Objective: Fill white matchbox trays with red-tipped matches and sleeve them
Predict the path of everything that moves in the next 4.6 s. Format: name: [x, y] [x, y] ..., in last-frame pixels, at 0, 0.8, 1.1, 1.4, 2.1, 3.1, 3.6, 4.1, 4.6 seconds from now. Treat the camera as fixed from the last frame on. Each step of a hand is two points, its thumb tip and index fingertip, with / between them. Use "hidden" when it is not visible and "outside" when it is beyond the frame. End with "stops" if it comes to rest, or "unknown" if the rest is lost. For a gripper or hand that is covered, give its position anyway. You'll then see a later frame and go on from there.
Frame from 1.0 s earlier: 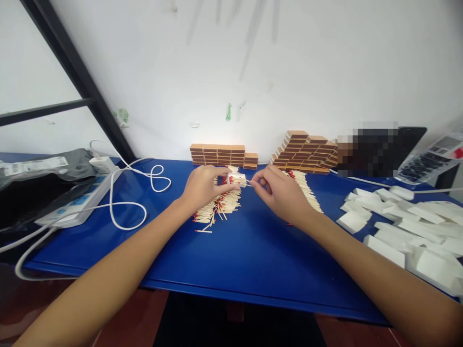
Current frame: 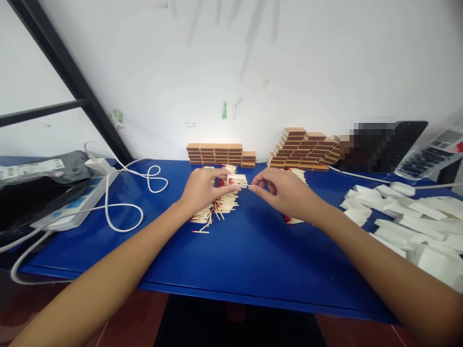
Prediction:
white matchbox tray: [238, 181] [244, 190] [245, 192] [245, 192] [232, 176] stops
left hand: [241, 189]/[232, 179] [248, 202]/[240, 185] [250, 203]/[243, 188] [250, 204]/[243, 188] [233, 184]/[226, 171] stops
right hand: [251, 187]/[254, 189] [250, 190]/[251, 188] [251, 193]/[253, 194] [252, 192]/[253, 191] [240, 206]/[238, 206] [240, 205]/[239, 207] stops

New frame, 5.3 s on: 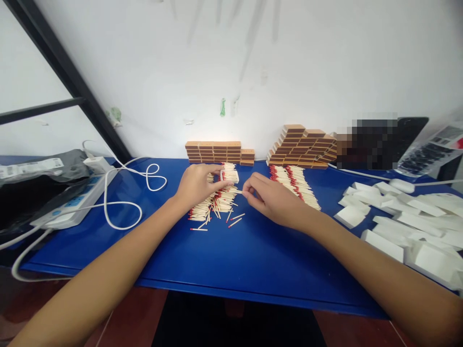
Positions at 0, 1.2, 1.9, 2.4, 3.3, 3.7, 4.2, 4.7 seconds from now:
white matchbox tray: [230, 176] [232, 176] [232, 180] [242, 191] [239, 185] [231, 175] stops
pair of red-tipped matches: [236, 221] [236, 219] [236, 218] [244, 186] hidden hidden hidden hidden
left hand: [231, 182]/[226, 170] [233, 184]/[226, 172] [235, 186]/[227, 175] [245, 203]/[238, 185] [242, 192]/[234, 180] [233, 182]/[225, 169] stops
right hand: [248, 194]/[248, 196] [241, 221]/[242, 218] [244, 215]/[247, 220] [250, 189]/[253, 191] [249, 186]/[248, 189] [241, 205]/[238, 206] [236, 213]/[237, 214] [236, 213]/[236, 215]

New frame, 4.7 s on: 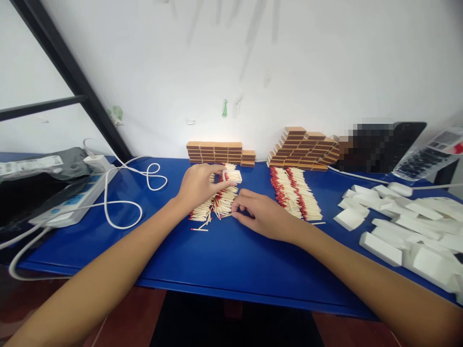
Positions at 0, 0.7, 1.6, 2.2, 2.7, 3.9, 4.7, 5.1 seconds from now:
white matchbox tray: [233, 176] [233, 175] [240, 187] [242, 186] [244, 189] [233, 173] [242, 188] [241, 188]
red-tipped match: [227, 215] [226, 219] [243, 183] [245, 182] hidden hidden hidden hidden
red-tipped match: hidden hidden hidden hidden hidden [234, 202] [243, 184] hidden
left hand: [234, 182]/[226, 171] [234, 181]/[227, 172] [243, 194]/[234, 183] [245, 195]/[235, 185] [247, 200]/[238, 184] [235, 180]/[227, 171] [244, 198]/[236, 183] [246, 197]/[236, 186]
right hand: [237, 214]/[237, 216] [237, 214]/[236, 217] [255, 183]/[254, 186] [257, 182]/[256, 185] [253, 187]/[252, 189] [243, 204]/[241, 207] [251, 186]/[253, 190] [251, 188]/[250, 189]

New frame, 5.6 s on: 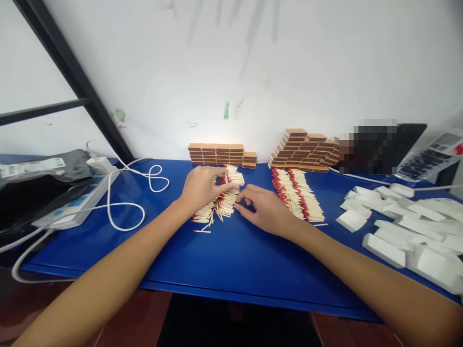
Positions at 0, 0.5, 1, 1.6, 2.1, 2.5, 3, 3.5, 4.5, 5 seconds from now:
white matchbox tray: [235, 178] [236, 178] [236, 178] [237, 178] [234, 178] [242, 186] [235, 177] stops
red-tipped match: hidden hidden hidden [232, 203] [239, 191] [244, 186] hidden hidden hidden hidden
left hand: [237, 185]/[229, 175] [240, 185]/[231, 174] [239, 185]/[230, 175] [239, 185]/[231, 173] [236, 184]/[228, 174] [244, 194]/[236, 182] [235, 183]/[228, 172] stops
right hand: [239, 206]/[240, 205] [237, 204]/[239, 208] [236, 206]/[237, 209] [239, 204]/[240, 207] [250, 192]/[250, 195] [254, 188]/[254, 189] [248, 202]/[240, 200] [243, 208]/[237, 208] [241, 209]/[241, 212] [246, 204]/[247, 208]

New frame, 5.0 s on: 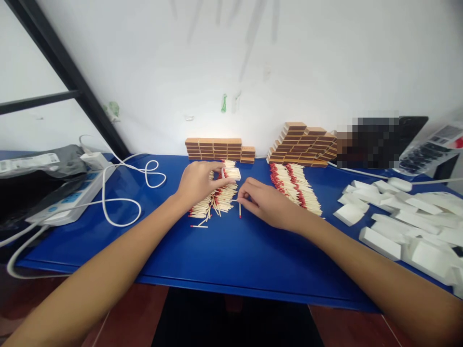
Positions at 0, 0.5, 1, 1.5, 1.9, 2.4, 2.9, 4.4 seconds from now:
white matchbox tray: [231, 173] [232, 173] [231, 174] [243, 187] [245, 189] [243, 186] [243, 188] [234, 176]
red-tipped match: [240, 209] [240, 209] [239, 209] [246, 180] hidden hidden hidden hidden
left hand: [234, 179]/[226, 170] [234, 180]/[226, 173] [232, 179]/[226, 169] [247, 196]/[237, 183] [248, 200]/[239, 184] [247, 197]/[238, 181] [247, 200]/[239, 184] [236, 184]/[227, 171]
right hand: [242, 199]/[243, 203] [247, 206]/[241, 205] [247, 204]/[250, 209] [253, 182]/[253, 186] [253, 184]/[253, 185] [250, 185]/[252, 186] [249, 187]/[248, 188] [251, 147]/[255, 154]

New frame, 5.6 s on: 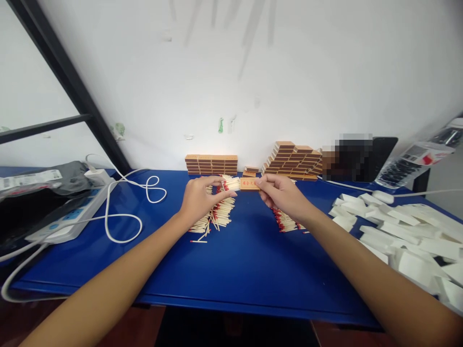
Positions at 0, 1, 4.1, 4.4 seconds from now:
white matchbox tray: [231, 183] [227, 195] [221, 185] [210, 175]
orange matchbox sleeve: [249, 183] [234, 191] [227, 181] [216, 172]
left hand: [234, 192]/[226, 182] [242, 206]/[230, 188] [230, 188]/[227, 173] [219, 177]/[214, 165]
right hand: [253, 179]/[262, 193] [238, 196]/[232, 182] [281, 295]/[276, 304] [247, 176]/[251, 170]

